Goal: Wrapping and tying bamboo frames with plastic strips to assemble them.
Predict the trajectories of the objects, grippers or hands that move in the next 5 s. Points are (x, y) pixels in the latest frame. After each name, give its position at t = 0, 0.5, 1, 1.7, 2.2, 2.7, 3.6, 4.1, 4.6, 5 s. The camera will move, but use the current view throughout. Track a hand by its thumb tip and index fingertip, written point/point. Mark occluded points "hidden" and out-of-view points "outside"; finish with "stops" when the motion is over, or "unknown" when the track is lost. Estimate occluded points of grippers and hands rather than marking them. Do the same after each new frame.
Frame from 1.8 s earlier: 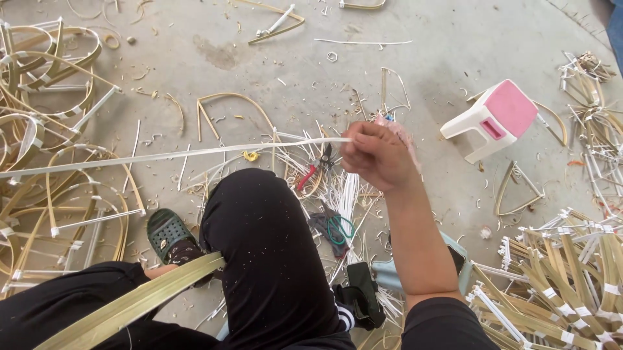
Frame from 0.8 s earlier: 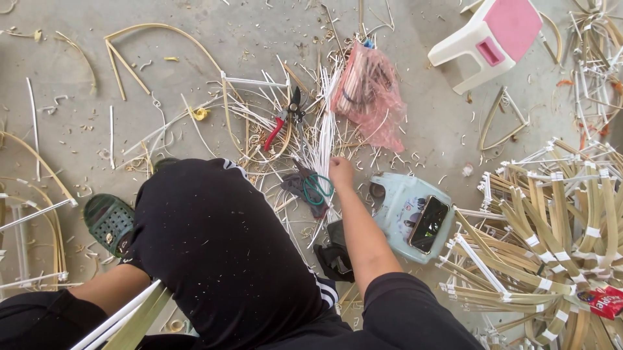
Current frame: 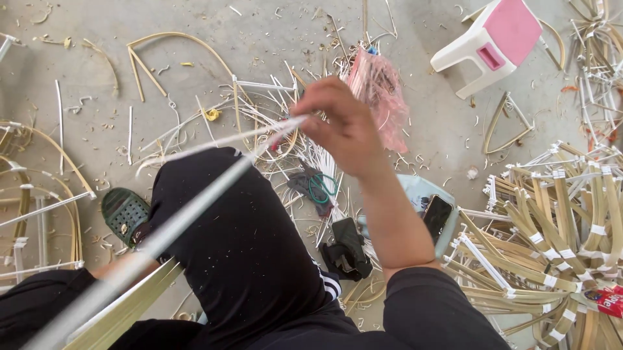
U-shaped bamboo frame with white crossbars: (127, 306) (127, 306) (127, 306) (127, 306) (127, 306) (127, 306) (127, 306) (157, 208) (160, 208) (157, 214)
white plastic binding strip: (273, 136) outside outside outside outside (106, 324) hidden (315, 145) outside outside
green-handled scissors: (317, 185) (292, 159) (325, 142) (156, 220) (307, 114) (301, 215) stops
right hand: (305, 119)/(301, 109) (299, 173)/(306, 150) (318, 147)/(323, 135) (136, 235)/(120, 178) (305, 131)/(312, 107) (249, 205)/(239, 145) outside/(330, 5) (290, 179)/(279, 154) (118, 346)/outside (111, 322)/outside

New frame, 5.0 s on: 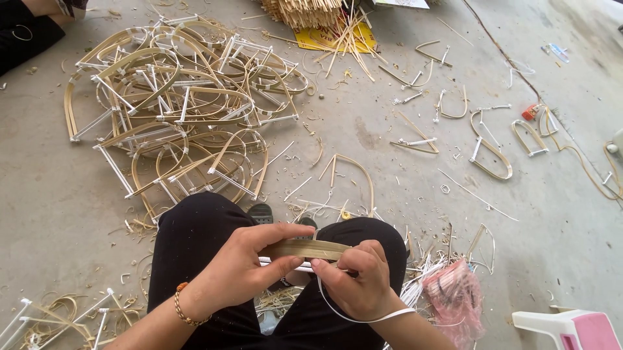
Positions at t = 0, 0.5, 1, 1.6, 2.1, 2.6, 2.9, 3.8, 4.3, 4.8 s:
U-shaped bamboo frame with white crossbars: (304, 253) (319, 260) (314, 259) (306, 267) (307, 270) (304, 272) (307, 274) (301, 276) (309, 273) (302, 272)
white plastic binding strip: (355, 319) (338, 198) (349, 202) (360, 276) (333, 209) (307, 281) (358, 241) (306, 304) (332, 220) (306, 310)
left hand: (297, 263)/(311, 232) (305, 266)/(322, 248) (301, 264)/(313, 246) (301, 272)/(304, 263) (302, 286)/(311, 265) (306, 284)/(309, 266) (305, 296)/(312, 275) (303, 291)/(304, 273) (303, 292)/(314, 269) (305, 283)/(304, 269)
right hand: (320, 265)/(315, 263) (328, 226)/(335, 228) (331, 237)/(337, 241) (323, 262)/(329, 257) (357, 162)/(355, 174) (313, 302)/(307, 308) (319, 252)/(321, 250) (302, 331)/(311, 321) (323, 212)/(325, 223) (305, 315)/(312, 309)

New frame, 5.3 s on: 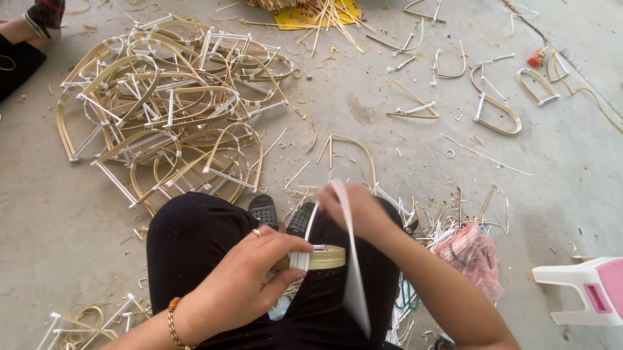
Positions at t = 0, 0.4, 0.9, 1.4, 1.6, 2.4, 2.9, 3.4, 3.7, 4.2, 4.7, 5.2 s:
U-shaped bamboo frame with white crossbars: (300, 259) (294, 260) (303, 261) (289, 256) (299, 254) (306, 253) (299, 254) (303, 248) (313, 261) (299, 251) (294, 255) (298, 249)
white plastic binding strip: (339, 199) (296, 268) (274, 222) (300, 257) (306, 257) (338, 201) (306, 278) (345, 261) (381, 207) (380, 251) (342, 206) (311, 217)
left hand: (301, 278)/(308, 253) (298, 273)/(303, 257) (293, 282)/(286, 250) (285, 265)/(291, 244) (290, 267)/(302, 243) (305, 272)/(313, 238) (303, 268)/(310, 247) (309, 269)/(317, 246) (316, 273)/(306, 251) (326, 266)/(307, 247) (330, 270)/(307, 242) (319, 250)/(301, 217)
right hand: (321, 198)/(327, 208) (309, 277)/(303, 285) (267, 215)/(273, 229) (298, 272)/(298, 264) (291, 275)/(282, 282) (321, 226)/(321, 236) (321, 271)/(314, 276) (332, 243)/(326, 236) (454, 139)/(459, 111) (332, 239)/(317, 227) (312, 237)/(313, 221) (324, 234)/(319, 204)

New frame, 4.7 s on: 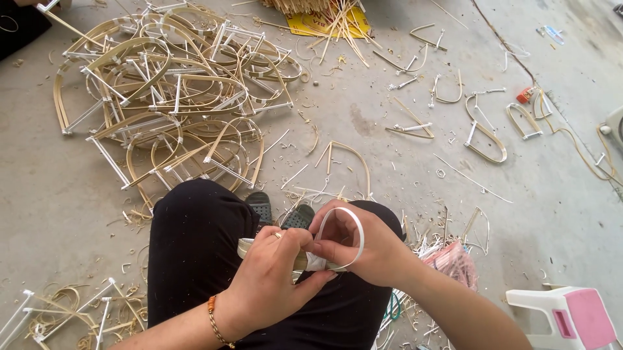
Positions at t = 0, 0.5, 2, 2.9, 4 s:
U-shaped bamboo frame with white crossbars: (297, 260) (300, 254) (305, 204) (313, 262) (306, 199)
white plastic binding strip: (346, 216) (315, 224) (359, 215) (323, 269) (261, 164)
left hand: (330, 278)/(312, 248) (320, 257)/(306, 224) (344, 238)/(332, 220) (309, 264)/(321, 244) (269, 210)/(275, 207)
right hand: (315, 244)/(316, 229) (326, 242)/(323, 212) (376, 211)/(356, 203) (332, 318)/(329, 297) (267, 195)/(250, 177)

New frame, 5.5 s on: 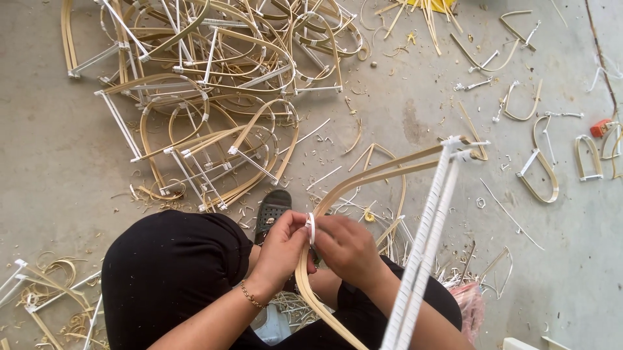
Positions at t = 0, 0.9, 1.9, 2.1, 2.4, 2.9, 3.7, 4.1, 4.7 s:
U-shaped bamboo frame with white crossbars: (375, 238) (306, 213) (384, 256) (381, 252) (341, 219) (345, 233) (290, 219) (278, 215) (248, 233)
white plastic binding strip: (311, 228) hidden (314, 208) (308, 214) (301, 215) (312, 225) (320, 220) (319, 221) (327, 261)
left hand: (306, 226)/(312, 224) (304, 230)/(308, 226) (308, 223)/(308, 219) (304, 222)/(305, 219) (298, 220)/(301, 218) (301, 219)/(306, 225) (306, 214)/(306, 218) (303, 213)/(310, 221) (302, 242)/(320, 248)
right hand: (318, 238)/(313, 228) (356, 203)/(361, 202) (313, 218)/(314, 211) (311, 229)/(312, 219) (316, 235)/(317, 220) (316, 219)/(312, 210) (324, 221)/(328, 207) (324, 223)/(327, 206) (346, 267)/(347, 240)

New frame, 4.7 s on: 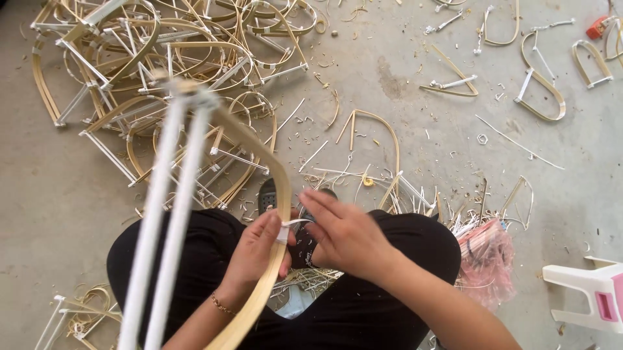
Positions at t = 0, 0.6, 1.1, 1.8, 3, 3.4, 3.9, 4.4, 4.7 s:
U-shaped bamboo frame with white crossbars: (219, 224) (209, 324) outside (269, 233) (338, 233) (218, 169) (232, 240) (262, 200) (284, 173)
white plastic binding strip: (290, 227) outside outside (307, 263) (373, 287) (191, 240) (198, 255) (246, 217) (267, 183)
green-handled scissors: hidden hidden (473, 340) (430, 290) (426, 268) (390, 284) (395, 294) (401, 305) (401, 305)
thin white plastic strip: hidden hidden hidden (323, 169) (323, 169) (323, 169) (335, 183) (362, 167) (463, 169)
left hand: (274, 218)/(294, 219) (310, 345)/(326, 340) outside (271, 267)/(285, 257) (346, 264)/(353, 258) (196, 222)/(210, 232) (204, 252)/(197, 236) (264, 223)/(251, 217) (281, 193)/(279, 196)
right hand: (309, 227)/(305, 203) outside outside (408, 299)/(417, 291) (371, 296)/(380, 273) (375, 303)/(376, 287) (353, 200)/(359, 193) (392, 178)/(391, 182) (472, 199)/(465, 198)

